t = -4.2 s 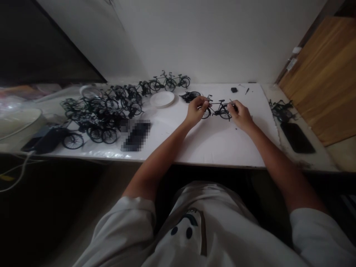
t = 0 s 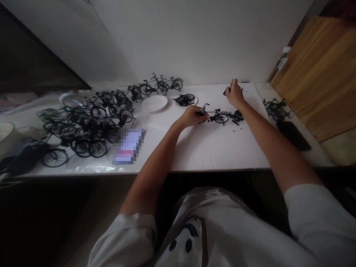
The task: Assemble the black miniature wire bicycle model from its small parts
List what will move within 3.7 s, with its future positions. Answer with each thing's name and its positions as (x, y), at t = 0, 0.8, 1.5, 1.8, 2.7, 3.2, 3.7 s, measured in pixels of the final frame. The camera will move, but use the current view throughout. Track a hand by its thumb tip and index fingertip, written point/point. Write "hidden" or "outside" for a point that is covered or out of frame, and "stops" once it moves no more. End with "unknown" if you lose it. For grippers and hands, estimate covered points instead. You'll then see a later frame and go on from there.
small black pannier bag: (226, 92) (248, 107) (245, 102) (237, 101) (223, 113) stops
right hand: (225, 87)/(228, 83) (247, 102)/(251, 102) (239, 101)/(249, 95) (236, 102)/(240, 96) (221, 113)/(229, 109) (222, 111)/(229, 106) (226, 107)/(233, 108)

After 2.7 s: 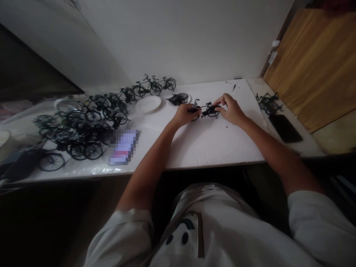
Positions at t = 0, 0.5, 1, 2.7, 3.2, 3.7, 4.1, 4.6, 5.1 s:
black miniature bicycle model: (205, 111) (205, 110) (206, 110) (204, 110) (201, 108) (199, 106) (198, 105) (196, 103) (195, 101)
small black pannier bag: (214, 109) (214, 108) (214, 109) (213, 109) (210, 104) (207, 100) (206, 99) (204, 96) (202, 94)
left hand: (201, 112)/(200, 112) (203, 121)/(201, 112) (203, 118)/(201, 113) (201, 110)/(199, 110) (198, 105)/(194, 104) (196, 101)/(192, 101) (196, 101)/(192, 102) (194, 98)/(189, 100) (192, 97)/(188, 99)
right hand: (212, 109)/(219, 105) (212, 107)/(220, 102) (216, 103)/(224, 103) (232, 90)/(226, 100) (236, 101)/(235, 100) (235, 102)/(235, 104) (235, 87)/(237, 89) (215, 96)/(219, 101) (209, 102)/(213, 105)

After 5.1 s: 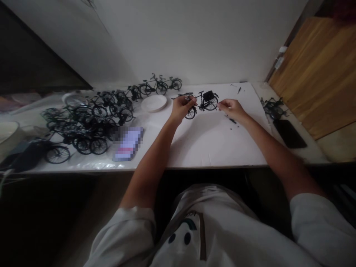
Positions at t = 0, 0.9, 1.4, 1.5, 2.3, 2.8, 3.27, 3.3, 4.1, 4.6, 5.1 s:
black miniature bicycle model: (201, 102) (206, 104) (209, 105) (209, 104) (209, 106) (209, 107) (209, 108) (209, 108) (209, 104) (207, 104) (206, 103)
small black pannier bag: (208, 96) (215, 96) (219, 96) (218, 95) (219, 97) (218, 98) (218, 100) (218, 100) (218, 96) (216, 97) (214, 95)
left hand: (199, 98)/(194, 100) (202, 103)/(201, 97) (204, 102)/(204, 97) (203, 101)/(204, 97) (206, 101)/(205, 98) (206, 102)/(205, 99) (207, 104)/(206, 100) (207, 104)/(206, 100) (205, 101)/(203, 97) (203, 101)/(201, 98) (202, 100)/(199, 98)
right hand: (214, 104)/(218, 107) (218, 102)/(221, 107) (217, 105)/(222, 101) (212, 110)/(216, 103) (211, 112)/(212, 106) (210, 113)/(211, 106) (211, 114)/(210, 108) (211, 114)/(210, 108) (233, 93)/(230, 96) (221, 100)/(226, 105) (220, 103)/(224, 106)

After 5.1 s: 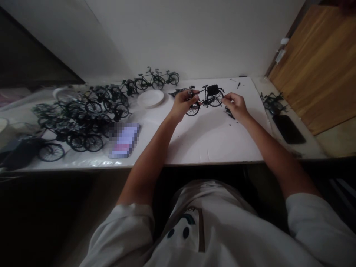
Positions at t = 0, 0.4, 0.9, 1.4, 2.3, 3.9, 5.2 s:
small black pannier bag: (212, 90) (213, 91) (213, 94) (211, 90) (208, 97) hidden (210, 102)
miniature black tire pump: hidden hidden hidden hidden (237, 108) (227, 93) (221, 106)
right hand: (219, 99)/(223, 101) (220, 99)/(223, 102) (225, 95)/(225, 100) (214, 104)/(219, 109) (238, 107)/(241, 103) (223, 99)/(228, 99) (215, 107)/(218, 108)

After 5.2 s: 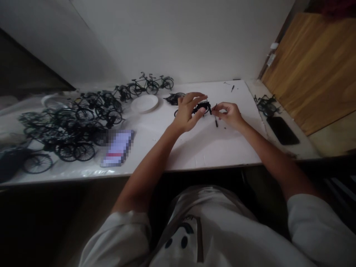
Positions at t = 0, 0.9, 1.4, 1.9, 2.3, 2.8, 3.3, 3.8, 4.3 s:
miniature black tire pump: (215, 110) (217, 99) (210, 110) (205, 117) (210, 106) (204, 115) (211, 102) (212, 101) (211, 104)
left hand: (205, 108)/(208, 99) (176, 92)/(177, 98) (189, 109)/(183, 109) (191, 106)/(189, 108) (188, 101)/(187, 106) (189, 104)/(186, 106) (188, 103)/(185, 104) stops
right hand: (210, 111)/(213, 111) (213, 103)/(217, 103) (208, 113)/(210, 113) (206, 113)/(202, 118) (208, 109)/(210, 110) (204, 115)/(205, 118) (211, 104)/(212, 104) (208, 105)/(210, 105) (205, 109)/(208, 108)

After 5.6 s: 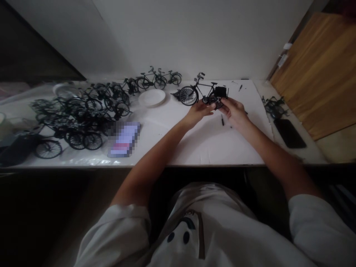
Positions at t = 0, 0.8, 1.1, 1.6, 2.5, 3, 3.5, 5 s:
black miniature bicycle model: (204, 93) (195, 94) stops
small black pannier bag: (220, 92) (212, 91) (212, 90) (212, 89) (214, 93) stops
miniature black tire pump: (226, 96) (222, 97) (220, 97) (218, 100) (215, 104) stops
left hand: (216, 106)/(214, 101) (211, 101)/(209, 100) (211, 99)/(211, 100) (211, 99)/(210, 100) (213, 102)/(209, 102) stops
right hand: (220, 98)/(222, 99) (223, 97)/(223, 97) (222, 100)/(222, 98) (220, 103)/(218, 102) (216, 106)/(213, 105) (217, 106)/(213, 106) (217, 106)/(214, 107) (219, 105)/(213, 109)

